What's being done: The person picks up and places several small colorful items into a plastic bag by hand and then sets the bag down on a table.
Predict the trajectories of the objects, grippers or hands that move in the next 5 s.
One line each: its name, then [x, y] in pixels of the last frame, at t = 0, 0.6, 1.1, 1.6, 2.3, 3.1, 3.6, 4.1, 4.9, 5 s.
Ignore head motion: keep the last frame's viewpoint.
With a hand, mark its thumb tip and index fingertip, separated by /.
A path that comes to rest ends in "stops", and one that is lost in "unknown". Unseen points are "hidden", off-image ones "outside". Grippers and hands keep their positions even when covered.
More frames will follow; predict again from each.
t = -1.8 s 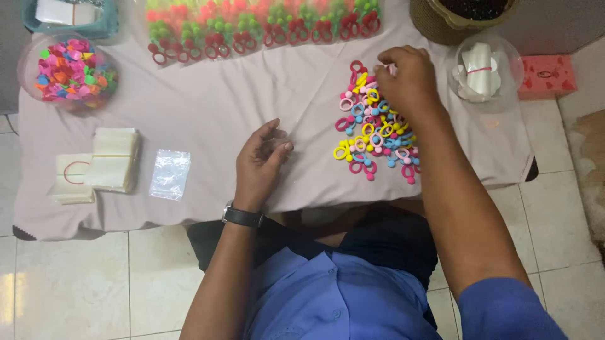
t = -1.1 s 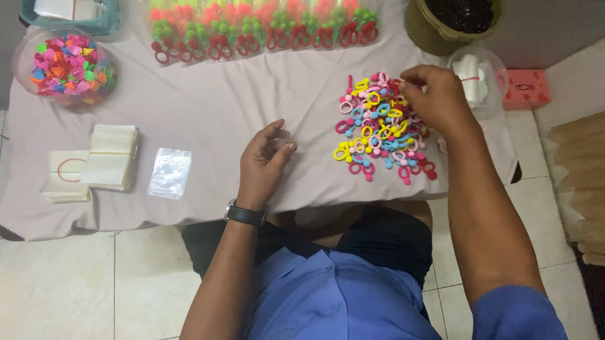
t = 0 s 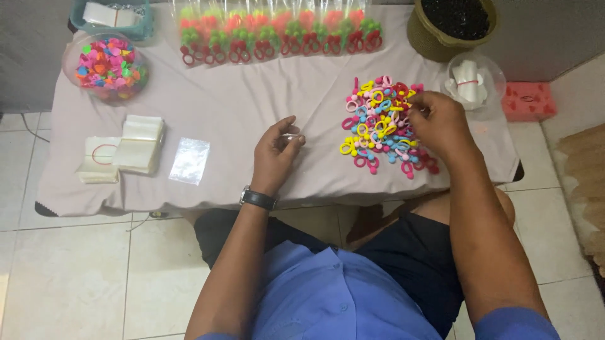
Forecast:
small clear plastic bag: [293, 136] [303, 128] [302, 133] [299, 132] [301, 131] [300, 131] [299, 131] [299, 131] [305, 134] [306, 135]
red hair tie: hidden hidden hidden hidden hidden hidden hidden [406, 102] [325, 122] [329, 115]
left hand: [301, 139]/[293, 117] [305, 134]/[298, 113] [306, 137]/[299, 117] [304, 136]/[299, 118] [303, 137]/[297, 116] [304, 137]/[298, 116] [303, 136]/[297, 116] [304, 135]/[298, 115] [314, 140]/[307, 116] [313, 139]/[307, 116]
right hand: [414, 113]/[410, 102] [424, 113]/[419, 103] [396, 119]/[405, 92] [415, 105]/[415, 92] [410, 106]/[400, 98] [403, 113]/[400, 96] [392, 122]/[391, 109] [408, 106]/[408, 92] [324, 122]/[328, 112] [329, 114]/[334, 106]

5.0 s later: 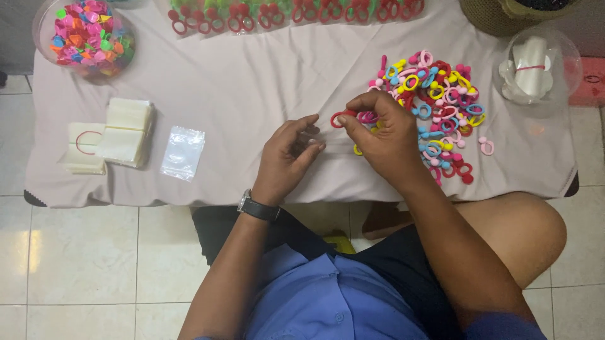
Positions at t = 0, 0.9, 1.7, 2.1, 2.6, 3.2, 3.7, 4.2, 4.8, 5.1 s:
small clear plastic bag: [313, 138] [319, 135] [322, 129] [322, 128] [322, 132] [318, 125] [315, 125] stops
red hair tie: [342, 118] [315, 133] [312, 128] [312, 128] [316, 130] [311, 130] stops
right hand: [342, 117]/[350, 107] [332, 136]/[332, 128] [333, 132]/[332, 126] [333, 131]/[330, 128] [332, 136]/[329, 130] [439, 82]/[447, 75] [449, 114]/[448, 101] [430, 117]/[428, 108] [415, 112]/[416, 103] [428, 114]/[428, 110]

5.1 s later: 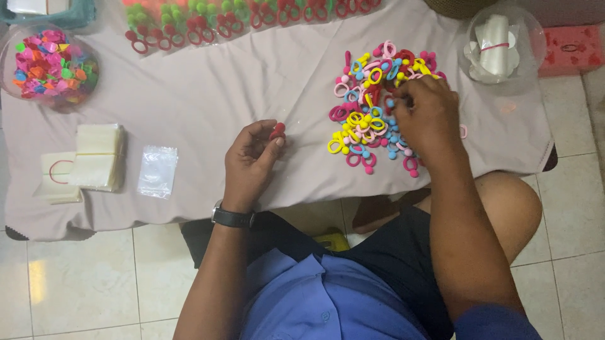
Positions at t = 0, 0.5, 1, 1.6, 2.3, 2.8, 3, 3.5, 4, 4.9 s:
small clear plastic bag: [281, 126] [282, 126] [282, 125] [284, 125] [283, 94] [279, 93] [280, 91] [281, 86] [284, 90] [281, 93]
red hair tie: [277, 131] [277, 131] [277, 130] [278, 131] [275, 102] [271, 100] stops
left hand: [282, 140]/[276, 123] [283, 140]/[277, 123] [283, 140]/[278, 123] [282, 140]/[276, 123] [278, 109]/[272, 91] [277, 111]/[270, 91] [277, 111]/[271, 91] [277, 108]/[274, 95] [277, 109]/[274, 95] [277, 109]/[272, 91]
right hand: [400, 102]/[399, 97] [391, 106]/[395, 101] [429, 87]/[429, 82] [399, 85]/[397, 72] [374, 118]/[376, 92] [406, 92]/[402, 84] [423, 72]/[412, 67] [371, 104]/[360, 78] [413, 87]/[409, 59] [404, 71]/[402, 58]

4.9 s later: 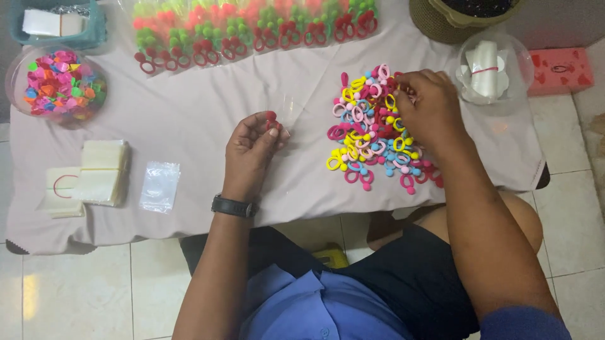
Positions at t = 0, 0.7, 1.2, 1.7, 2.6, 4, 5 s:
small clear plastic bag: [281, 114] [282, 112] [281, 111] [284, 112] [283, 113] [284, 114] [293, 130]
red hair tie: [270, 121] [273, 120] [273, 120] [273, 119] [273, 119] [274, 121] [290, 132]
pink hair ties: hidden hidden [414, 105] [435, 80] hidden hidden hidden
left hand: [277, 130]/[272, 112] [276, 128]/[274, 115] [276, 128]/[274, 116] [277, 128]/[274, 115] [277, 128]/[275, 115] [277, 130]/[276, 117] [294, 142]/[291, 121]
right hand: [398, 94]/[396, 82] [413, 82]/[412, 79] [407, 112]/[411, 94] [426, 85]/[436, 71] [428, 109]/[425, 107] [416, 104]/[418, 98] [303, 119]/[299, 118]

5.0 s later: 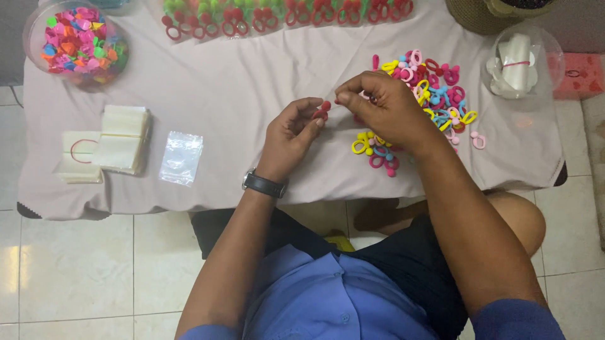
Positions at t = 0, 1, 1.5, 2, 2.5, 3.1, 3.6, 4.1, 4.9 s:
small clear plastic bag: [326, 108] [316, 111] [316, 114] [315, 109] [316, 97] [315, 111] stops
red hair tie: [321, 110] [311, 107] [309, 107] [308, 106] [308, 102] [310, 107] stops
left hand: [325, 121]/[324, 99] [312, 113]/[311, 97] [310, 111]/[309, 97] [308, 111]/[307, 97] [311, 112]/[307, 95] [317, 119]/[313, 102] [319, 117]/[316, 103] [319, 115]/[314, 102] [321, 119]/[315, 110]
right hand: [339, 96]/[334, 96] [330, 111]/[322, 102] [325, 115]/[318, 108] [328, 114]/[321, 98] [326, 99]/[319, 94] [328, 118]/[326, 112] [338, 117]/[322, 112] [334, 111]/[328, 105] [334, 110]/[329, 105]

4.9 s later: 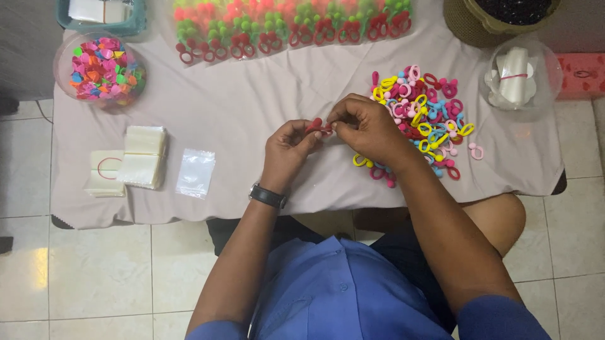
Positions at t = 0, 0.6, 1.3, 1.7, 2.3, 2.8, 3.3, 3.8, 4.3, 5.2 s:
small clear plastic bag: [321, 125] [316, 118] [318, 117] [320, 118] [310, 115] [271, 78] [191, 52] [189, 51] [193, 46] [185, 52]
red hair tie: [313, 126] [307, 121] [309, 120] [311, 122] [301, 121] [261, 87] [182, 55] [179, 55] [178, 56] [174, 57]
red hair tie: [326, 129] [323, 122] [323, 122] [324, 122] [316, 118] [277, 81] [203, 57] [199, 54] [200, 51] [196, 62]
left hand: [323, 133]/[318, 125] [318, 132]/[310, 117] [316, 128]/[310, 117] [318, 130]/[313, 120] [311, 126]/[307, 117] [268, 93]/[262, 85] [193, 68]/[186, 62] [192, 66]/[176, 47] [205, 61]/[185, 28] [198, 171]/[198, 168]
right hand: [335, 127]/[330, 122] [329, 128]/[331, 99] [331, 129]/[332, 109] [330, 128]/[329, 122] [330, 135]/[335, 106] [323, 162]/[319, 145] [322, 163]/[316, 150] [323, 163]/[318, 150] [323, 162]/[317, 151] [321, 164]/[318, 159]

